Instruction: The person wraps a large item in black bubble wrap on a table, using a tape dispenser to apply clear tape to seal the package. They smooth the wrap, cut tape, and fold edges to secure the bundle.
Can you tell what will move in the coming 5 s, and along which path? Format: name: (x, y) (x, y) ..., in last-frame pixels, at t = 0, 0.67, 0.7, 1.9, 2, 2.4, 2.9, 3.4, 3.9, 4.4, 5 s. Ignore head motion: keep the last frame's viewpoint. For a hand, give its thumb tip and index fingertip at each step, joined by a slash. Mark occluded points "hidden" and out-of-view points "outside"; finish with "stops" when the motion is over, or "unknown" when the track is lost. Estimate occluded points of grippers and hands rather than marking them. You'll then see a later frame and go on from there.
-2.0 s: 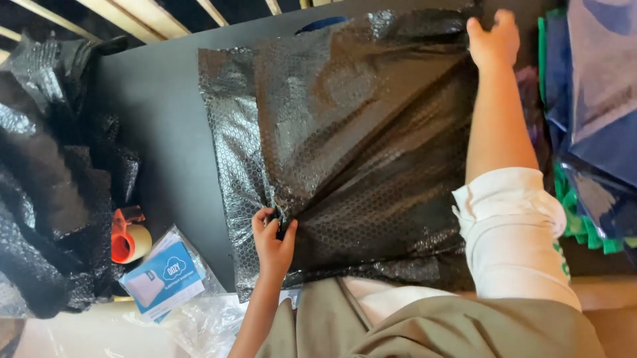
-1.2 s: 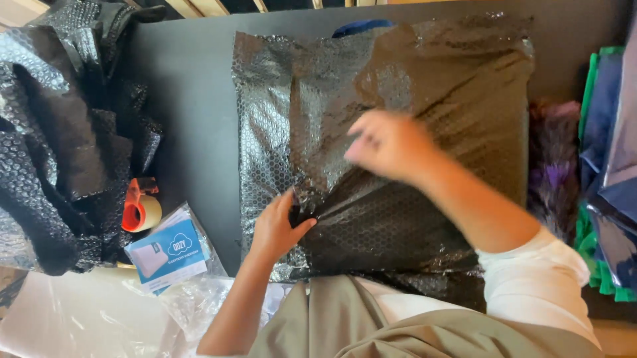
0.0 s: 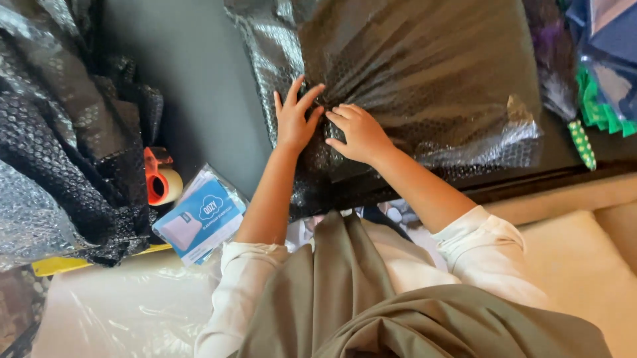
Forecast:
black bubble-wrapped package: (388, 75) (399, 88) (398, 89) (400, 68) (401, 69) (414, 59) (402, 56) (393, 77) stops
orange tape dispenser with roll: (161, 180) (161, 180) (161, 180) (161, 180) (161, 180) (161, 180) (161, 180) (161, 180) (174, 173) (307, 168) (361, 189)
left hand: (321, 109)/(322, 85) (337, 125)/(327, 101) (336, 125)/(326, 98) (344, 132)/(334, 101) (344, 133)/(334, 101) (343, 129)/(335, 100) (326, 129)/(322, 95) (210, 159)/(184, 147) (187, 183)/(176, 179) (296, 196)/(296, 184) (366, 219)/(332, 164)
right hand: (329, 141)/(330, 115) (337, 180)/(336, 146) (338, 180)/(336, 146) (516, 163)/(522, 157) (508, 166)/(514, 160) (535, 98)/(551, 77) (444, 110)/(465, 57) (361, 165)/(351, 135) (349, 165)/(346, 138) (346, 195)/(340, 129) (379, 215)/(373, 137)

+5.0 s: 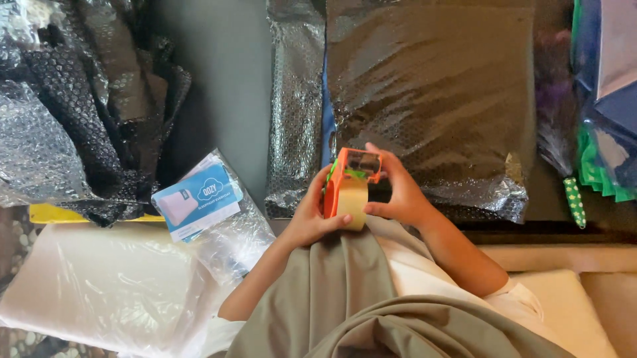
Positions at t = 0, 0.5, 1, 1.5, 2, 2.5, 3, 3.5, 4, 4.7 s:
orange tape dispenser with roll: (349, 189) (349, 196) (353, 195) (348, 191) (350, 196) (359, 194) (363, 195) (358, 198) (343, 212) (304, 198)
strip of clear tape: hidden hidden hidden hidden hidden (399, 180) (405, 139) (401, 144) (383, 172) (366, 198)
left hand: (349, 218)/(328, 162) (354, 224)/(329, 167) (365, 235)/(343, 205) (348, 218)/(340, 219) (357, 236)/(338, 220) (358, 246)/(352, 214) (346, 227)/(351, 216) (343, 229)/(336, 222) (329, 247)/(326, 231) (290, 235)/(293, 219)
right hand: (361, 216)/(370, 145) (363, 172)/(364, 154) (369, 165)/(375, 172) (360, 178)/(370, 185) (372, 185)/(379, 191) (413, 164)/(424, 172) (422, 116)/(437, 119) (408, 113)/(427, 115) (356, 173)/(368, 179) (372, 185)/(382, 189)

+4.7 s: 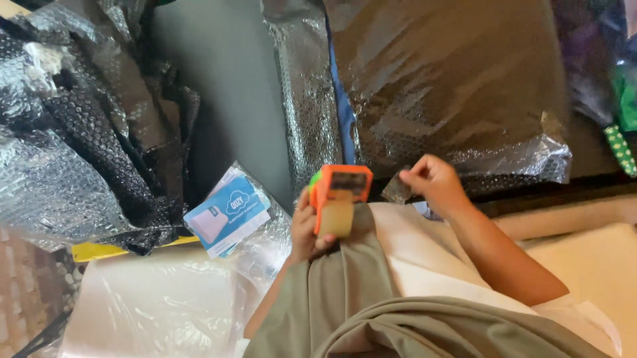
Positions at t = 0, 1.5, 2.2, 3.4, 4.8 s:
black bubble-wrapped package: (418, 72) (407, 59) (397, 60) (389, 55) (406, 56)
orange tape dispenser with roll: (337, 199) (242, 161) stops
strip of clear tape: (397, 188) (400, 135) (331, 85) (327, 82) hidden
left hand: (331, 238)/(329, 222) (352, 131)/(343, 136) (344, 136)/(335, 142) (344, 136)/(333, 137) (349, 134)/(311, 90)
right hand: (402, 174)/(412, 176) (387, 113)/(384, 119) (339, 85)/(350, 84) (330, 84)/(334, 83) (320, 121)/(312, 80)

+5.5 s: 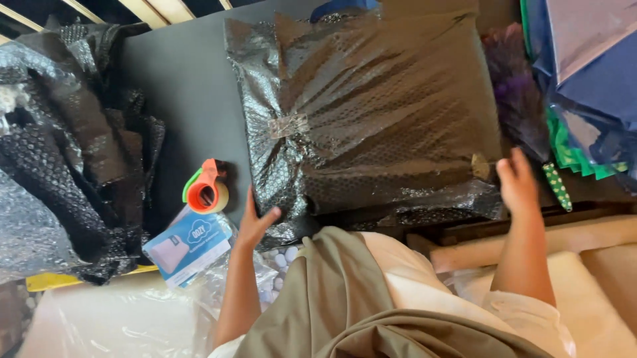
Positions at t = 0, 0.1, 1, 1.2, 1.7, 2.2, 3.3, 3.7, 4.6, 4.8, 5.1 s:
black bubble-wrapped package: (368, 117) (368, 118) (352, 93) (352, 93) (352, 95) (348, 100) stops
orange tape dispenser with roll: (206, 190) (206, 190) (206, 190) (206, 190) (206, 190) (207, 186) (280, 191) (256, 204) (306, 225) (316, 230) (310, 242)
clear bag of blue Qozy cards: (191, 247) (191, 247) (191, 247) (191, 247) (191, 247) (211, 244) (198, 139) (184, 145) stops
left hand: (277, 209)/(250, 186) (294, 212)/(248, 181) (293, 209)/(292, 192) (285, 202)/(291, 193) (287, 217)/(287, 212) (183, 270)/(187, 274) (187, 158)/(160, 166) (215, 233)/(223, 202) (294, 233)/(287, 221) (302, 241)/(294, 224) (298, 249)/(291, 230)
right hand: (503, 162)/(515, 150) (490, 161)/(503, 154) (357, 195)/(348, 185) (331, 173)/(330, 173) (329, 213)/(318, 189) (216, 223)/(202, 199) (279, 219)/(286, 207) (251, 242)/(247, 232) (303, 263)/(314, 220) (316, 225)/(317, 200) (290, 226)/(282, 210)

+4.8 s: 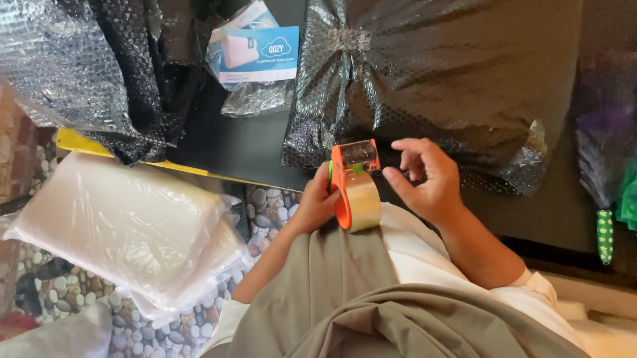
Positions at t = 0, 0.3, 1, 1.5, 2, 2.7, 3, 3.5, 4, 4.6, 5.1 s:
orange tape dispenser with roll: (355, 187) (354, 193) (359, 175) (365, 171) (378, 179) (364, 190) (358, 194) (332, 199) (226, 196) (179, 254) (165, 248)
strip of clear tape: hidden hidden hidden hidden (424, 147) (414, 154) (404, 158) hidden hidden (178, 168) (183, 168)
left hand: (345, 189)/(343, 170) (340, 195)/(340, 174) (366, 212)/(348, 195) (361, 197)/(350, 196) (360, 191)/(360, 189) (348, 229)/(344, 211) (345, 226)/(334, 215) (321, 238)/(306, 227) (217, 232)/(219, 222) (176, 276)/(183, 273) (152, 267)/(171, 264)
right hand: (384, 170)/(395, 146) (362, 160)/(361, 140) (381, 143)/(386, 150) (388, 147)/(395, 148) (430, 141)/(446, 145) (437, 126)/(448, 130) (422, 131)/(431, 135) (345, 171)/(352, 170) (255, 170)/(257, 155) (178, 183)/(185, 165) (185, 179)/(190, 152)

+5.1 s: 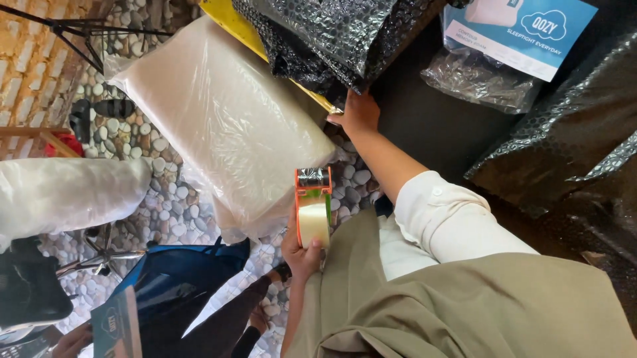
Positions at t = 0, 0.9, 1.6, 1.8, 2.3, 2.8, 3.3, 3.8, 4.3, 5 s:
orange tape dispenser with roll: (314, 209) (482, 225) (520, 256) (532, 267) (542, 287) (467, 267) (354, 245) (356, 219) (427, 222) (469, 228)
strip of clear tape: hidden hidden hidden (613, 281) (614, 244) (444, 176) (353, 140) (359, 137) (371, 145) (371, 145)
left hand: (319, 242)/(320, 234) (476, 267)/(471, 249) (517, 292)/(497, 280) (531, 308)/(509, 289) (531, 332)/(512, 311) (470, 304)/(444, 304) (375, 281)/(360, 267) (369, 257)/(361, 243) (429, 256)/(421, 238) (475, 269)/(456, 245)
right hand: (329, 121)/(352, 95) (526, 216)/(540, 188) (588, 256)/(592, 264) (630, 266)/(633, 271) outside (465, 207)/(470, 207) (357, 138)/(362, 128) (363, 138)/(387, 98) (449, 201)/(452, 181) (542, 220)/(548, 219)

